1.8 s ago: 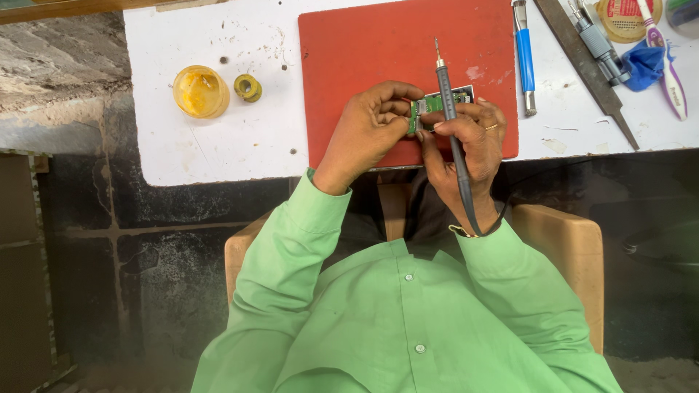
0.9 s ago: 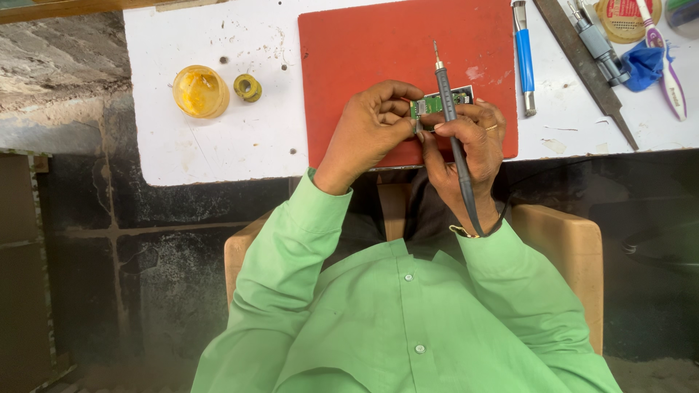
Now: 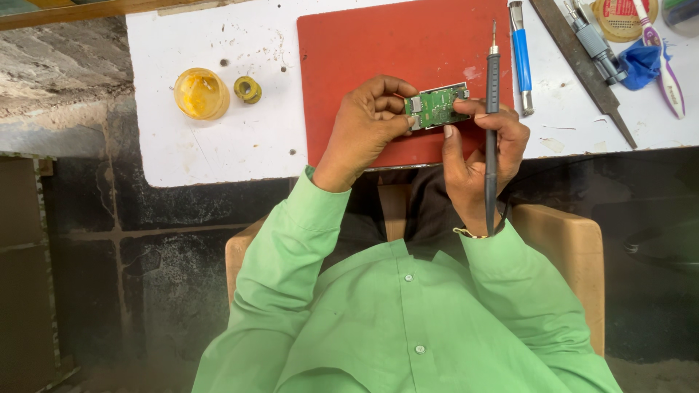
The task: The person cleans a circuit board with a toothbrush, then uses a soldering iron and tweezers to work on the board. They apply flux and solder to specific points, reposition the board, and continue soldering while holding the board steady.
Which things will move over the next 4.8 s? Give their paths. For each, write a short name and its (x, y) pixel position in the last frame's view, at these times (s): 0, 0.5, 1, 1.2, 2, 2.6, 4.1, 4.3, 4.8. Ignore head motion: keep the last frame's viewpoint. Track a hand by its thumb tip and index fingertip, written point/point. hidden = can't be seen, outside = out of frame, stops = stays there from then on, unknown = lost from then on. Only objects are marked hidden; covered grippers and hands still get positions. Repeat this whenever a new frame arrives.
green phone circuit board: (437, 107) (437, 106) (436, 105) (441, 106) (437, 128) (443, 140) (387, 294) (412, 254) (402, 251)
gray soldering iron: (493, 115) (497, 114) (478, 108) (504, 115) (522, 197) (593, 238) outside (660, 155) (645, 175)
left hand: (411, 119)/(413, 93) (411, 118)/(413, 94) (412, 116)/(412, 93) (414, 123)/(415, 97) (403, 144)/(408, 116) (404, 194)/(398, 115) outside (323, 343)/(291, 307) outside
right hand: (447, 129)/(483, 119) (451, 128)/(484, 119) (425, 125)/(465, 112) (480, 130)/(494, 113) (500, 187)/(515, 171) (564, 229)/(582, 190) outside/(603, 125) outside/(563, 242) outside

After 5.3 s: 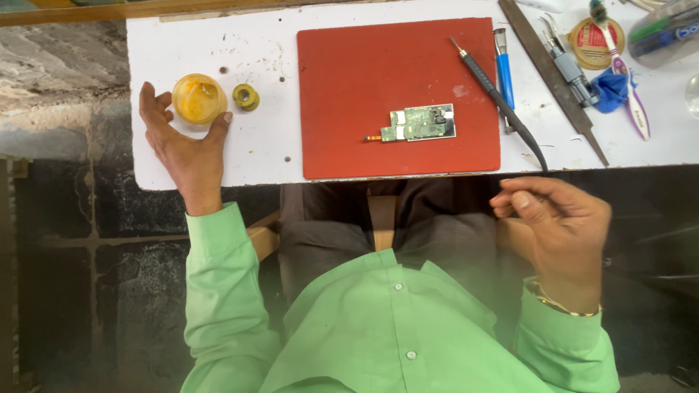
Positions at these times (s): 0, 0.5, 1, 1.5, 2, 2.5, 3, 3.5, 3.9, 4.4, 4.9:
yellow flux jar: (199, 99) (196, 101) (181, 103) (186, 103) (187, 104) (291, 123) (361, 142) (370, 149) (369, 149) (284, 122) (210, 115)
curved metal tweezers: (555, 40) (555, 40) (555, 40) (551, 39) (552, 51) (488, 93) (393, 156) (376, 158) (383, 160) (429, 151) (469, 175)
left hand: (231, 124)/(146, 87) (230, 119)/(162, 89) (219, 115)/(145, 89) (223, 115)/(151, 89) (225, 118)/(154, 91) (304, 142)/(258, 106) (367, 165)/(340, 113) (379, 171)/(352, 120) (376, 171)/(351, 120) (313, 143)/(251, 106) (242, 129)/(175, 108)
right hand: (518, 196)/(511, 184) (613, 142)/(621, 134) (570, 35)/(566, 31) (571, 41)/(570, 36) (581, 37)/(574, 37) (565, 83)/(558, 71) (406, 167)/(402, 141) (393, 164)/(389, 145) (399, 164)/(397, 148) (438, 157)/(442, 143) (477, 198)/(473, 153)

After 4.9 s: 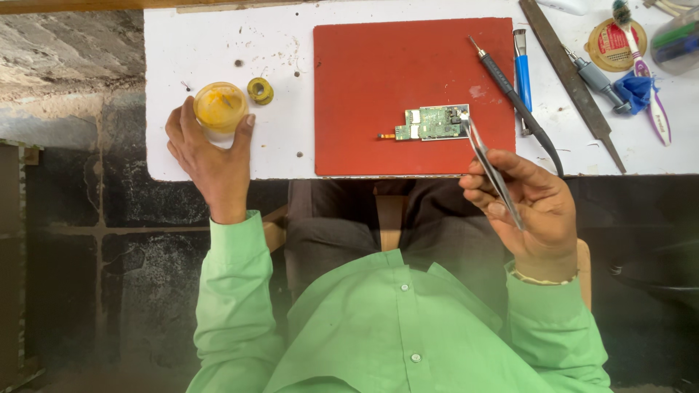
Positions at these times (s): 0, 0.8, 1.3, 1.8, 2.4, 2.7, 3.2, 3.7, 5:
curved metal tweezers: (494, 177) (483, 175) (482, 167) (477, 162) (482, 161) (487, 153) (489, 142) (490, 141) (501, 150)
left hand: (252, 122)/(185, 98) (408, 144)/(410, 135) (412, 147)/(414, 138) unknown
right hand: (495, 202)/(493, 154) (459, 166)/(464, 150) (458, 160)/(462, 147) (457, 157)/(460, 144) (461, 158)/(465, 147) (463, 151)/(468, 143) (463, 140)/(474, 134) (465, 138)/(474, 132) (481, 146)/(493, 138)

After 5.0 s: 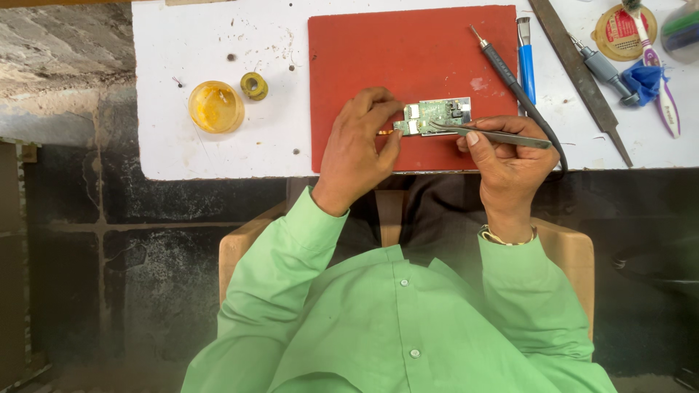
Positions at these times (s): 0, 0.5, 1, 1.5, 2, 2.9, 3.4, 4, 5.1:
curved metal tweezers: (491, 135) (459, 171) (484, 152) (478, 157) (478, 175) (459, 172) (459, 172) (460, 169) (482, 154)
left hand: (398, 132)/(401, 113) (416, 155)/(400, 142) (411, 147)/(412, 137) (407, 151)/(418, 141) stops
right hand: (472, 132)/(484, 124) (445, 165)/(454, 160) (469, 147)/(481, 141) (463, 151)/(473, 143) (465, 167)/(475, 160) (451, 166)/(458, 160) (449, 165)/(456, 160) (452, 163)/(459, 158) (462, 146)/(470, 145)

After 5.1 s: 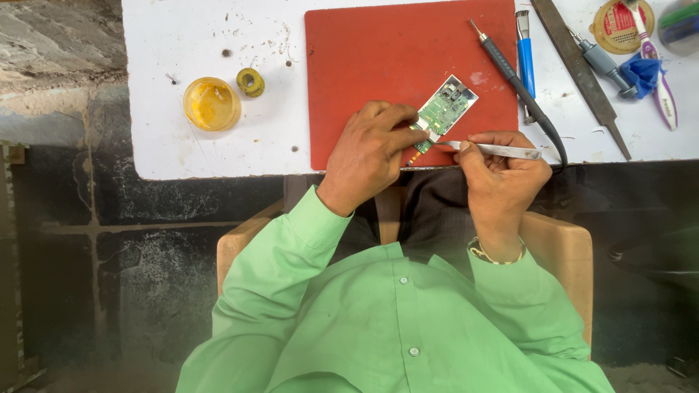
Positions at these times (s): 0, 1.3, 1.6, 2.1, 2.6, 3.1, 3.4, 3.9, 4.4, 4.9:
green phone circuit board: (442, 111) (435, 109) (420, 112) (412, 114) (493, 93) stops
gray soldering iron: (511, 75) (511, 75) (511, 75) (511, 75) (501, 107) (501, 142) (525, 134) (544, 94) (596, 128) outside
curved metal tweezers: (489, 150) (621, 111) (570, 92) (688, 62) stops
left hand: (407, 147)/(424, 135) (426, 147)/(413, 108) (399, 139)/(397, 105) (388, 139)/(386, 93) (464, 176)/(459, 148) (505, 160)/(512, 158) (530, 163)/(531, 161) (543, 125)/(546, 125) (585, 147)/(583, 153) (692, 154)/(669, 183)
right hand: (464, 141)/(473, 140) (612, 104)/(631, 101) (567, 105)/(585, 108) (530, 119)/(542, 109) (520, 145)/(525, 132) (507, 292)/(505, 279) (512, 330)/(511, 318) (521, 329)/(520, 319) (540, 312)/(536, 298) (666, 193)/(671, 132)

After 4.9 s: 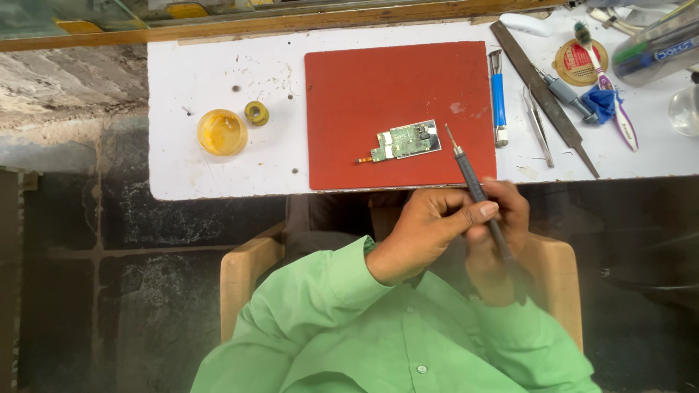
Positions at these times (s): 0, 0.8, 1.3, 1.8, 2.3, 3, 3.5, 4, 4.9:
gray soldering iron: (477, 194) (510, 143) (522, 173) (523, 216) (506, 199) (488, 103) (451, 109) (548, 168) (460, 166)
small yellow solder wire spool: (257, 114) (257, 114) (261, 106) (331, 141) (388, 163) (366, 164) (363, 165) (371, 158) (368, 157)
left hand: (489, 203)/(487, 224) (264, 126)/(253, 99) (269, 112)/(261, 102) (340, 147)/(331, 123) (395, 172)/(390, 146) (375, 169)/(370, 148) (369, 172)/(367, 152) (376, 166)/(371, 141) (375, 163)/(369, 142)
right hand: (473, 234)/(489, 183) (492, 130)/(487, 122) (507, 156)/(504, 147) (508, 204)/(508, 189) (490, 179)/(487, 168) (458, 106)/(467, 101) (442, 126)/(444, 116) (532, 172)/(540, 162) (458, 163)/(458, 157)

